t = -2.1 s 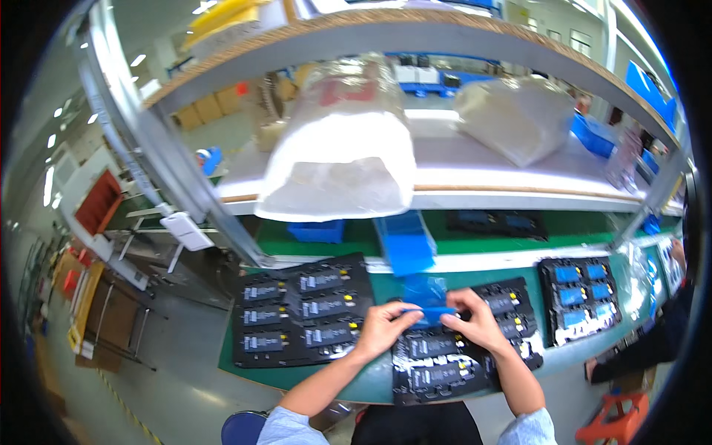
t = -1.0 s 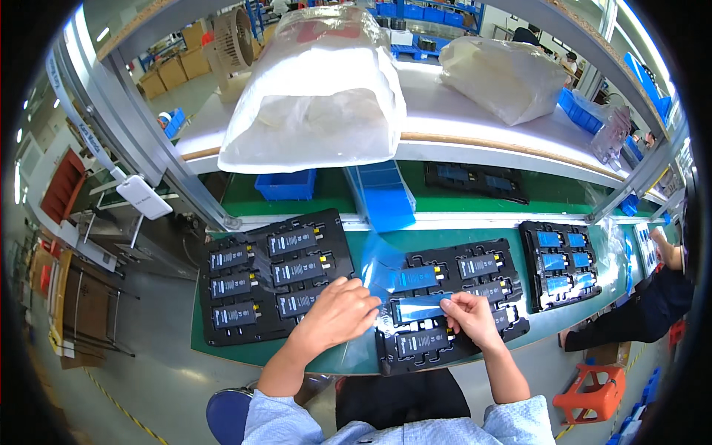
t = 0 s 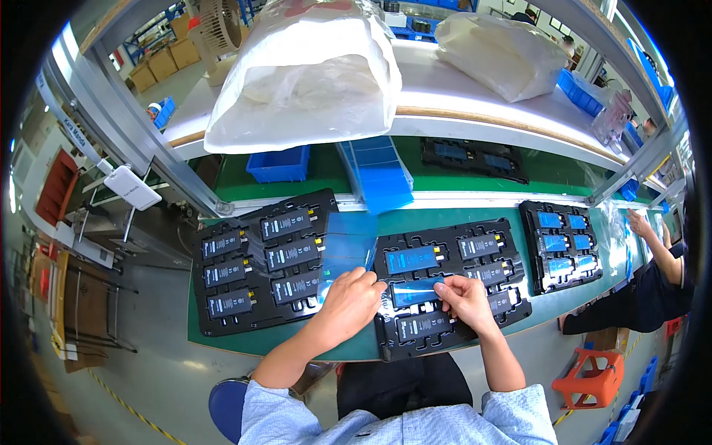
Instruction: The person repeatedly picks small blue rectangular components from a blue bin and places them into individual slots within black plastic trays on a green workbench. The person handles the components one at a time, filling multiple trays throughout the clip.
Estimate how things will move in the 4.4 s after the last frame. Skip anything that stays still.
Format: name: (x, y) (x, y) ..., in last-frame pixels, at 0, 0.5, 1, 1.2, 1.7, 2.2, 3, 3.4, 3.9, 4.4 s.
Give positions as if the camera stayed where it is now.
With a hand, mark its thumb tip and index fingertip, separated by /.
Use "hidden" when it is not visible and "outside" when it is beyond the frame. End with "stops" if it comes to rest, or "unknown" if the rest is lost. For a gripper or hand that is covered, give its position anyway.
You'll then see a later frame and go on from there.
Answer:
clear backing sheet with blue films: (348, 250) (357, 254) (362, 251) (363, 252) (360, 250) (359, 248) (358, 248) (357, 247) (359, 251) (374, 271)
left hand: (379, 298)/(381, 289) (383, 304)/(390, 295) (384, 310)/(393, 298) (384, 310)/(393, 298) (389, 310)/(392, 300) (387, 307)/(387, 296) unknown
right hand: (437, 288)/(436, 291) (435, 288)/(435, 292) (433, 288)/(433, 289) (432, 288)/(434, 288) (433, 289)/(440, 292) (444, 284)/(442, 291) (435, 288)/(435, 293) (434, 289)/(434, 293) (431, 287)/(434, 292) (433, 330)/(435, 317)

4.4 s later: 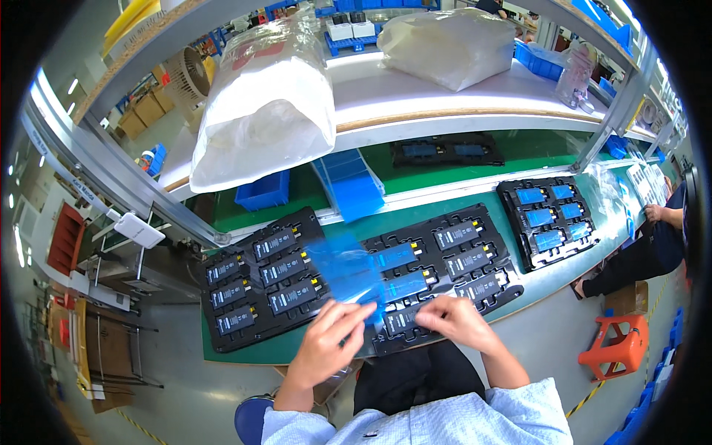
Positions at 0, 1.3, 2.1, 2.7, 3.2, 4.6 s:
clear backing sheet with blue films: (348, 273) (413, 375) (389, 383) (391, 383) (393, 382) (453, 360)
blue protective film strip: hidden (412, 362) (410, 314) stops
left hand: (363, 324)/(372, 308) (403, 374)/(385, 381) (388, 351)/(383, 334) (387, 349)/(388, 330) (388, 350)/(391, 331) (437, 365)/(425, 336)
right hand: (420, 321)/(423, 309) (438, 358)/(434, 355) (429, 308)/(429, 306) (427, 308)/(429, 307) (426, 310)/(429, 307) (474, 362)/(472, 351)

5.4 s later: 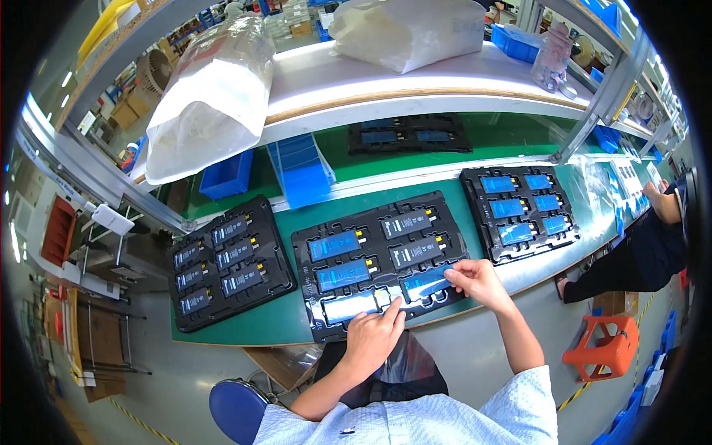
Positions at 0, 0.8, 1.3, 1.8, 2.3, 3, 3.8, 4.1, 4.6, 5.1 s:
clear backing sheet with blue films: (405, 356) (392, 356) (394, 354) (391, 361) (415, 340) (412, 345) (392, 336) stops
blue protective film strip: hidden hidden hidden hidden (420, 324) (416, 338) (415, 253) stops
left hand: (402, 317)/(398, 305) (401, 314)/(398, 302) (401, 315)/(406, 297) (401, 323)/(406, 304) (401, 353)/(391, 315) (401, 348)/(391, 318) (392, 285)/(388, 267) (393, 286)/(389, 267) (392, 285)/(389, 267) (392, 290)/(396, 264)
right hand: (448, 272)/(447, 278) (442, 275)/(444, 279) (441, 275)/(444, 278) (448, 292)/(460, 283) (435, 349)/(434, 346) (435, 342)/(435, 334) (430, 242)/(433, 248) stops

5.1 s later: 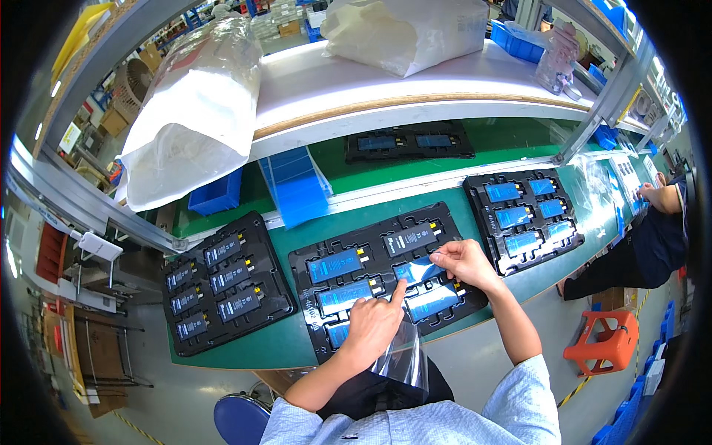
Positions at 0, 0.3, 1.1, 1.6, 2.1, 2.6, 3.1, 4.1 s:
clear backing sheet with blue films: (402, 358) (405, 357) (414, 352) (410, 397) (410, 393) (400, 399) (405, 381) (358, 324)
blue protective film strip: hidden hidden (419, 345) (413, 387) (412, 382) (406, 380) (407, 372) (410, 240)
left hand: (397, 308)/(400, 281) (396, 309)/(400, 282) (407, 355)/(395, 329) (418, 385)/(423, 365) (409, 379)/(409, 374) (407, 379)/(405, 378) (396, 356)/(398, 354) (384, 276)/(381, 255)
right hand: (432, 258)/(436, 261) (431, 261)/(436, 260) (440, 354)/(440, 355) (433, 382)/(426, 387) (424, 376)/(418, 370) (417, 383)/(412, 376) (431, 361)/(428, 354) (430, 233)/(431, 239)

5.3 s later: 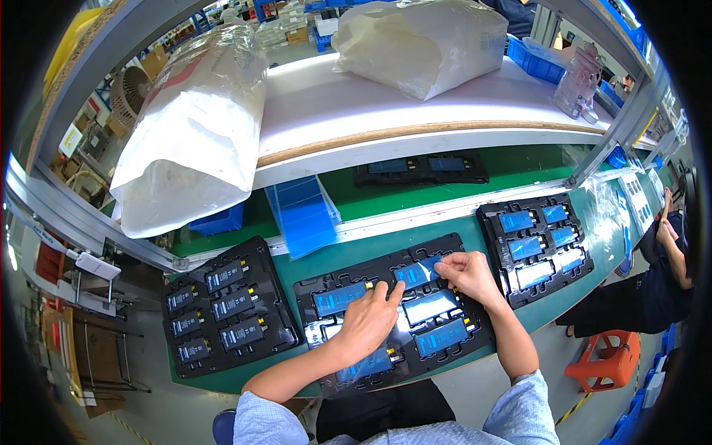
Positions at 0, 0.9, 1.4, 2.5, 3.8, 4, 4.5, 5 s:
clear backing sheet with blue films: (363, 356) (355, 360) (364, 355) (497, 152) (353, 362) (356, 364) (353, 368) (358, 365)
blue protective film strip: (419, 271) (416, 272) (423, 269) (415, 266) (431, 255) (432, 256) (423, 271) (420, 272)
white plastic bag: (421, 47) (421, 47) (421, 47) (446, 47) (496, 64) stops
left hand: (393, 310)/(401, 285) (393, 309)/(400, 285) (392, 309)/(398, 283) (507, 99)/(496, 106) (381, 310)/(380, 290) (396, 302)/(395, 286) (392, 307)/(391, 286) (394, 308)/(390, 286)
right hand: (438, 267)/(440, 271) (432, 269)/(438, 268) (439, 259)/(438, 268) (427, 259)/(426, 264) (445, 246)/(443, 249) (448, 248)/(446, 252) (442, 264)/(442, 267) (437, 267)/(438, 269)

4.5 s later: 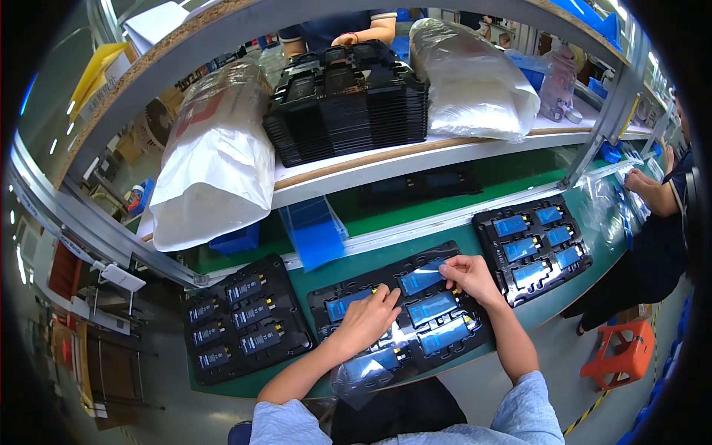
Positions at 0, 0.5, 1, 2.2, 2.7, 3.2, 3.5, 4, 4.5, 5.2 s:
clear backing sheet with blue films: (363, 369) (367, 365) hidden (367, 370) (354, 405) (346, 405) (344, 406) (326, 421) (332, 419) (354, 404)
black plastic battery tray: (398, 317) (398, 317) (398, 317) (398, 317) (398, 314) (399, 307) (400, 312) (399, 312) (401, 312) (438, 278)
blue protective film strip: hidden hidden hidden hidden (360, 326) (357, 323) (358, 322) (361, 323) (361, 324) (397, 288)
blue protective film strip: (370, 363) (370, 363) (370, 363) (370, 363) (370, 363) (368, 360) (369, 359) (369, 359) (369, 361) (417, 332)
blue protective film strip: (444, 336) (444, 336) (444, 336) (444, 336) (444, 336) (445, 330) (444, 332) (445, 331) (446, 332) (497, 299)
blue protective film strip: (432, 307) (432, 307) (432, 307) (432, 307) (432, 307) (432, 299) (432, 302) (433, 302) (434, 301) (482, 265)
blue protective film strip: (423, 276) (420, 277) (420, 277) (421, 278) (421, 278) (419, 269) (420, 275) (420, 275) (420, 272) (468, 234)
right hand: (441, 269)/(441, 272) (437, 272)/(438, 274) (437, 271)/(438, 274) (470, 268)/(477, 267) (476, 296)/(482, 300) (481, 285)/(478, 286) (478, 290)/(472, 288) (479, 289)/(472, 284) (482, 290)/(473, 284) (516, 260)/(509, 250)

